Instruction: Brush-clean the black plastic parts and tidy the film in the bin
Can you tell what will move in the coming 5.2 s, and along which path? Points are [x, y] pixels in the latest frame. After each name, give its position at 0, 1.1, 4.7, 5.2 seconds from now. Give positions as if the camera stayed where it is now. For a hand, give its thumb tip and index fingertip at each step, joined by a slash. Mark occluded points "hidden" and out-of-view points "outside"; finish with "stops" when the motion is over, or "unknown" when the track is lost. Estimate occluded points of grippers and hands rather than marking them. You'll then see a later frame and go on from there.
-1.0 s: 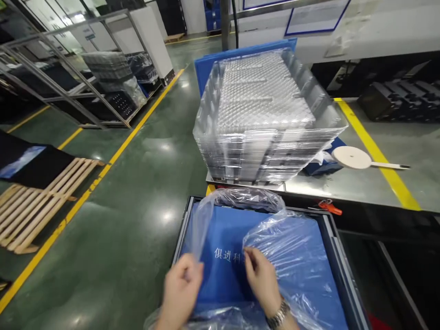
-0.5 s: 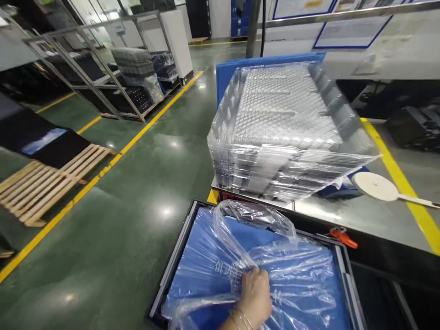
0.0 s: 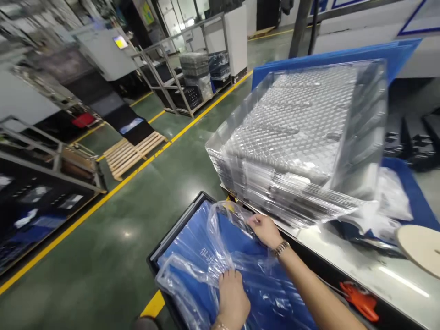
clear plastic liner film: [230, 270] [236, 267] [224, 257] [223, 257]
left hand: [237, 292]/[239, 280] [251, 291]/[251, 280] [246, 284]/[235, 261] [241, 278]/[238, 280]
right hand: [242, 215]/[249, 225] [275, 230]/[275, 210] unknown

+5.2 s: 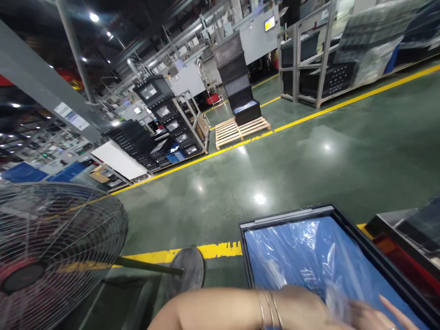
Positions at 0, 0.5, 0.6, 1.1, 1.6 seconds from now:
clear plastic liner film: [320, 289] [318, 296] [316, 298] [333, 329] outside
left hand: outside outside [316, 329]/[325, 326] [332, 322]/outside [301, 276]/[299, 278]

